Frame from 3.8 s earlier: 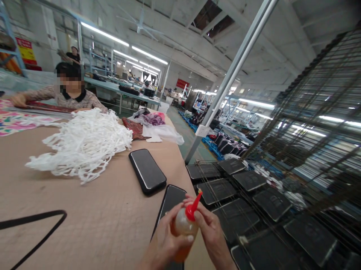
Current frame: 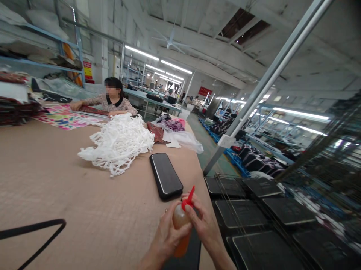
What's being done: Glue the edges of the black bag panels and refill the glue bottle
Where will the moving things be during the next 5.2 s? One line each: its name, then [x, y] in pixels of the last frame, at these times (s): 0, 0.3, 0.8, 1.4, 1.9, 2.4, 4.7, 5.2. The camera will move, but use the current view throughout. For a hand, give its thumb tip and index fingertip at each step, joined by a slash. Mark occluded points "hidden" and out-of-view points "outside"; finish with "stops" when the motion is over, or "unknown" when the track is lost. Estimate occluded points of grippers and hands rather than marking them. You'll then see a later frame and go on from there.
glue squeeze bottle with red nozzle: [182, 227] [183, 240] outside outside outside [218, 264] hidden hidden
left hand: [193, 222]/[188, 203] [197, 241]/[198, 217] [187, 257]/[211, 248] outside/[214, 264] outside/[221, 244] [234, 265]/[228, 244] unknown
right hand: [187, 205]/[181, 199] [196, 213]/[194, 189] [223, 230]/[204, 206] [207, 249]/[193, 238] [218, 254]/[204, 238] [232, 242]/[219, 212] unknown

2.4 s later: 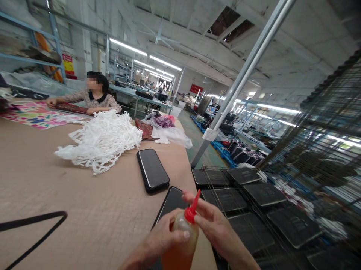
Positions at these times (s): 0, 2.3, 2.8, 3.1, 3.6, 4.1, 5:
glue squeeze bottle with red nozzle: [182, 240] hidden hidden [158, 210] [177, 218] [190, 226] [228, 252]

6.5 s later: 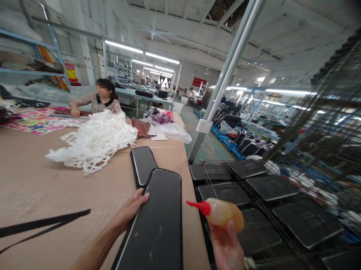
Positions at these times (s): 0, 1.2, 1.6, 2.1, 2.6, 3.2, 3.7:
glue squeeze bottle with red nozzle: [222, 214] [181, 193] [163, 222] [193, 204] [216, 229] [221, 208] [207, 217]
long black bag panel with white edge line: [156, 224] [72, 210] [68, 196] [55, 238] [91, 250] outside outside
left hand: [151, 192]/[148, 190] [114, 175]/[123, 170] [114, 171]/[121, 169] [125, 186]/[134, 181] [131, 188]/[135, 184] [139, 198]/[145, 191] [135, 195]/[141, 188]
right hand: [231, 219]/[224, 210] [177, 202]/[192, 192] [162, 228]/[178, 210] [195, 206]/[203, 200] [223, 241]/[220, 223] [225, 214]/[230, 202] [210, 223]/[214, 211]

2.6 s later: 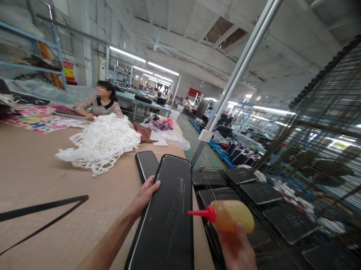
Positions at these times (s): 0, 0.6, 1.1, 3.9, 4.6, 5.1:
glue squeeze bottle with red nozzle: [229, 216] [233, 199] [223, 205] [236, 249] [229, 235] [212, 240]
long black bag panel with white edge line: [167, 212] [177, 219] [173, 216] [145, 214] [149, 213] [147, 218]
left hand: [164, 182]/[162, 180] [173, 189]/[172, 186] [169, 186]/[168, 183] [166, 196]/[170, 196] [173, 198]/[177, 198] [170, 207]/[174, 208]
right hand: [237, 223]/[231, 213] [238, 202]/[239, 195] [228, 208]/[228, 201] [247, 254]/[237, 244] [241, 238]/[230, 229] [223, 245]/[210, 235]

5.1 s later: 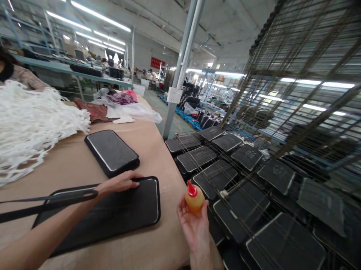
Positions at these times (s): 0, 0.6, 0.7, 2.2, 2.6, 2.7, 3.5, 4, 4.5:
glue squeeze bottle with red nozzle: [194, 199] [204, 245] [214, 265] hidden outside outside outside outside outside
long black bag panel with white edge line: [104, 214] [75, 252] [74, 260] outside stops
left hand: [138, 187]/[145, 185] [124, 215]/[127, 211] [114, 228]/[122, 219] [152, 244]/[162, 210] outside outside outside outside outside
right hand: [205, 198]/[191, 195] [220, 253]/[212, 235] outside/[218, 247] unknown

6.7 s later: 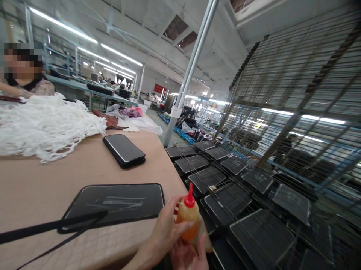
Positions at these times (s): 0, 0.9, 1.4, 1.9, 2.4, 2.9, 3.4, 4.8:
glue squeeze bottle with red nozzle: [187, 218] [197, 228] [216, 229] [218, 226] [220, 223] [222, 220] [228, 214] [202, 207]
long black bag panel with white edge line: [115, 205] [115, 205] [115, 205] [120, 207] [119, 206] [118, 206] [101, 268] outside
left hand: [189, 225]/[187, 202] [195, 248]/[185, 229] [165, 210]/[160, 205] [146, 191]/[143, 186] [145, 185]/[144, 183] [152, 184]/[147, 187] [149, 236]/[153, 239] [133, 266]/[143, 264]
right hand: [203, 234]/[181, 228] [205, 230]/[193, 216] [221, 232]/[215, 223] unknown

